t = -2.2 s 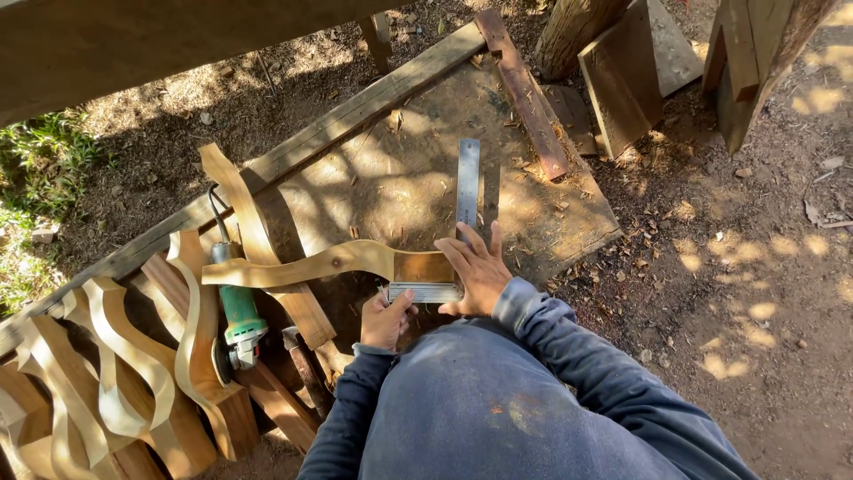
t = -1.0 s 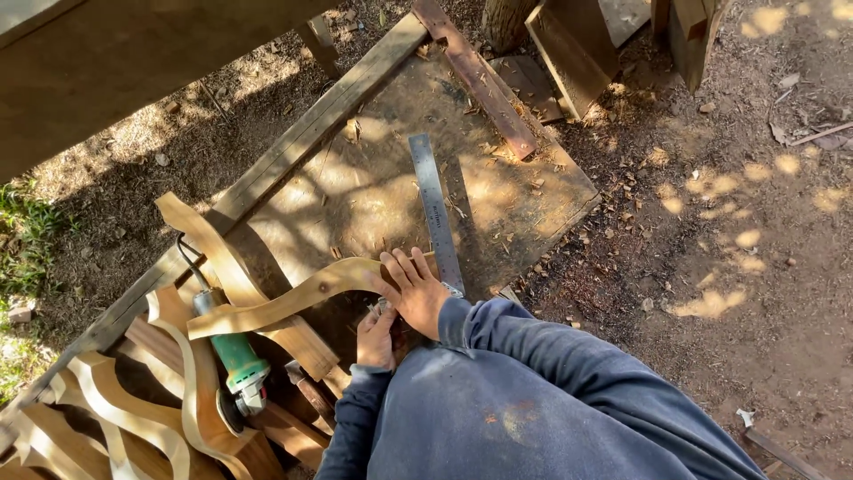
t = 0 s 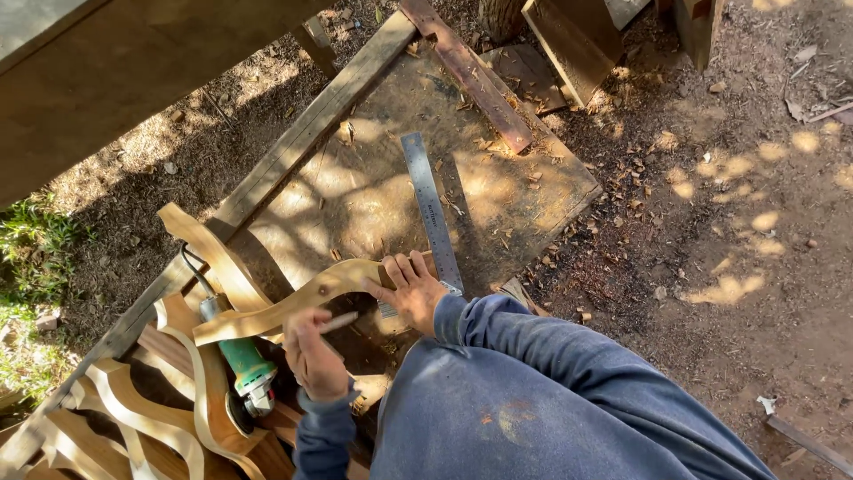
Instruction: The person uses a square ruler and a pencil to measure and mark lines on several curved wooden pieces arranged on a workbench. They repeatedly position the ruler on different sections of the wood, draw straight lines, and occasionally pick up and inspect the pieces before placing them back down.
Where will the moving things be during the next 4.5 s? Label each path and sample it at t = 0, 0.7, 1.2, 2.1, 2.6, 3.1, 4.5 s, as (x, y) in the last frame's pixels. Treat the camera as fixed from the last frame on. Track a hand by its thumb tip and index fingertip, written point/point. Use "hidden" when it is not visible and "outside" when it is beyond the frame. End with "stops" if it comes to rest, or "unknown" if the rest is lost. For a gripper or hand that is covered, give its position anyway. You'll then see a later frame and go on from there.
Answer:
pencil: (333, 324) (437, 246) (409, 254) (358, 268) stops
left hand: (302, 322)/(327, 320) (452, 262)/(445, 257) (440, 225)/(438, 222) (372, 277)/(375, 260) stops
right hand: (403, 299)/(362, 279) (405, 264)/(387, 258) (396, 294)/(384, 271) (401, 292)/(372, 267) (397, 293)/(371, 273) stops

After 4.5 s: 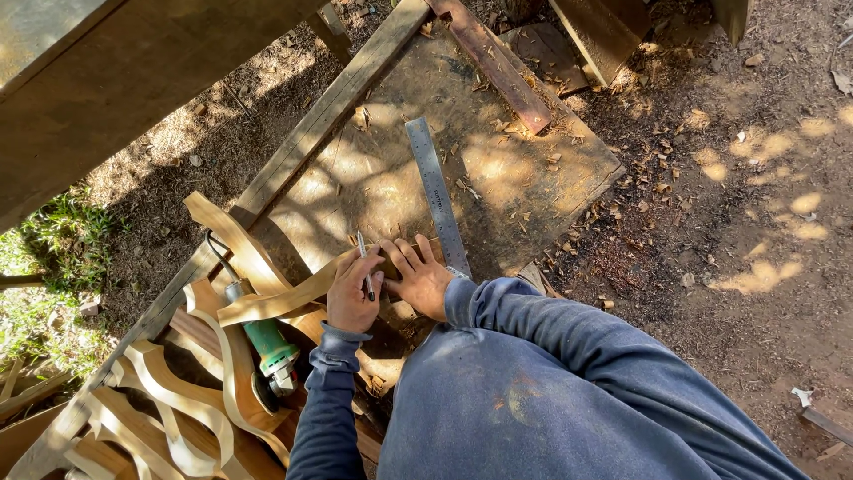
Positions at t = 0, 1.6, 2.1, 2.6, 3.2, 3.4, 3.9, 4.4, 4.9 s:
metal try square: (439, 200) (436, 195) (440, 196) (436, 200) (415, 221) (381, 321) (346, 346) outside (373, 478)
pencil: (365, 265) (432, 247) (439, 245) (419, 225) hidden hidden hidden hidden hidden
curved wooden furniture leg: (324, 280) (331, 275) (331, 274) (331, 278) (353, 272) (353, 272) (353, 272) (353, 272) (316, 227)
left hand: (381, 272)/(380, 259) (449, 247)/(440, 242) (456, 249)/(447, 244) (437, 226)/(432, 225) (360, 297)/(343, 294) (409, 335)/(364, 313) (422, 353)/(425, 343) (416, 443)/(431, 440) (442, 439)/(453, 434)
right hand: (408, 291)/(381, 274) (416, 288)/(395, 265) (443, 238)/(391, 246) (406, 296)/(391, 279) (453, 216)/(438, 183) (419, 244)/(396, 222) (388, 270)/(368, 268) (329, 314)/(310, 298) (299, 259)/(305, 243)

